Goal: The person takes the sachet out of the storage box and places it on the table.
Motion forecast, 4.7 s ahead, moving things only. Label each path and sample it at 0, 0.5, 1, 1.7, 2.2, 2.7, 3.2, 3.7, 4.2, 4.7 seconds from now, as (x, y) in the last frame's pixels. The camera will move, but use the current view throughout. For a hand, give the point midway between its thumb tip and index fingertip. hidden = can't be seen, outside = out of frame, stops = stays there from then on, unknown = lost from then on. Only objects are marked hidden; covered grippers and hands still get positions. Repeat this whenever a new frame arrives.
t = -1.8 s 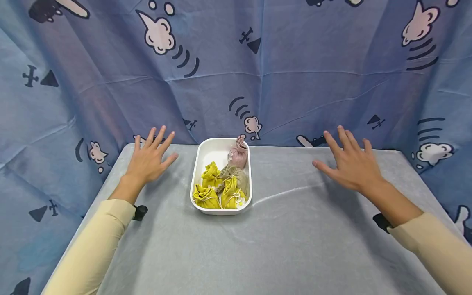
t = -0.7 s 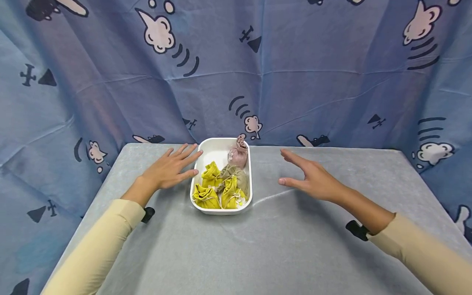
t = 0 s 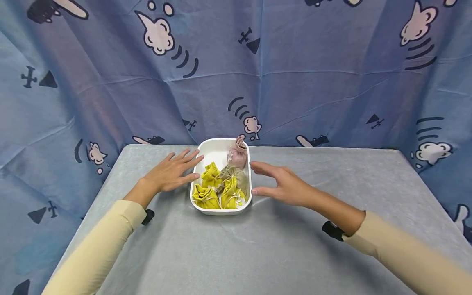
yellow drawstring sachet: (233, 195) (233, 195) (233, 195) (225, 196) (226, 198) (229, 195) (237, 188) (255, 171) (274, 164) (295, 165)
right hand: (258, 177) (245, 187) (233, 190) (227, 191) (230, 192) (234, 187) (244, 173) (263, 157) (283, 151) (303, 152)

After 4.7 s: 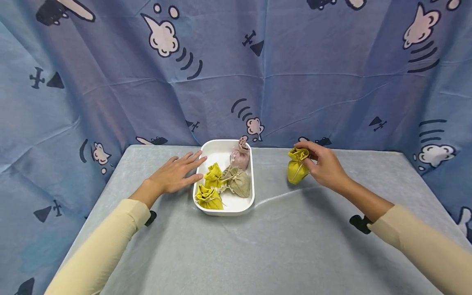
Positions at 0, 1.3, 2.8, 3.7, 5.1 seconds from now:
yellow drawstring sachet: (298, 166) (307, 171) stops
right hand: (305, 154) (312, 159) (234, 170) (234, 176) (243, 165)

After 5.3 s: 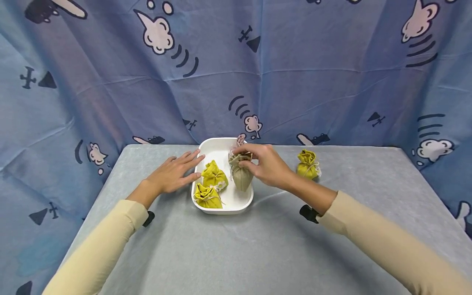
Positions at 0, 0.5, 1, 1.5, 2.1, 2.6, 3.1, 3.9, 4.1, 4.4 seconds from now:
olive-beige drawstring sachet: (241, 172) (258, 162) (275, 166) (288, 169) stops
right hand: (244, 160) (260, 149) (280, 152) (294, 155) (297, 159) (291, 155) (268, 159) (228, 181) (221, 186) (216, 190)

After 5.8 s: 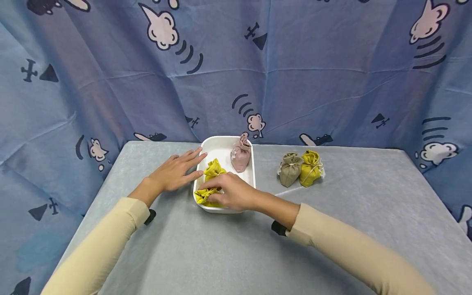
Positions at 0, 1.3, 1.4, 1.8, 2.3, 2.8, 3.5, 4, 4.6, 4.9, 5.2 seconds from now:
yellow drawstring sachet: (209, 197) (257, 179) (262, 178) (287, 178) (303, 188) (310, 189) (308, 185) stops
right hand: (212, 196) (259, 169) (265, 166) (292, 165) (310, 176) (317, 181) (311, 174) (279, 165) (245, 163) (234, 163) (225, 168)

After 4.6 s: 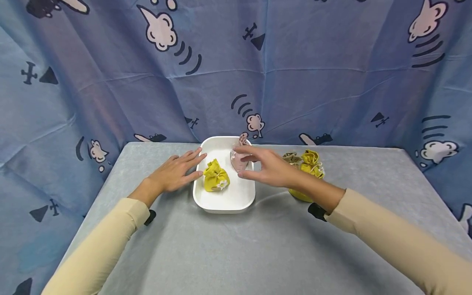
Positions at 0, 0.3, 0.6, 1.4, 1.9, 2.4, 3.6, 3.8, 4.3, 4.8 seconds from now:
yellow drawstring sachet: (216, 176) (216, 176) (216, 176) (216, 176) (214, 181) (216, 184) (246, 173) (255, 172) (273, 177) (277, 185)
right hand: (244, 163) (233, 164) (224, 168) (215, 172) (220, 181) (222, 178) (249, 165) (260, 163) (279, 166) (284, 174)

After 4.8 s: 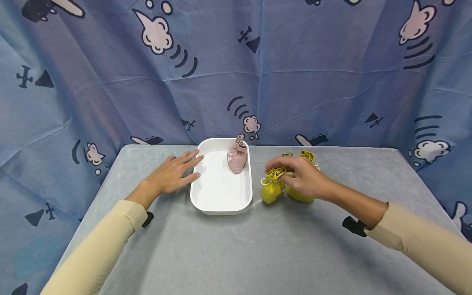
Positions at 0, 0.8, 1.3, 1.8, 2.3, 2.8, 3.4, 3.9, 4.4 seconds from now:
right hand: (280, 175) (282, 183) (280, 182) (270, 165) (255, 151) (249, 144) (247, 143) stops

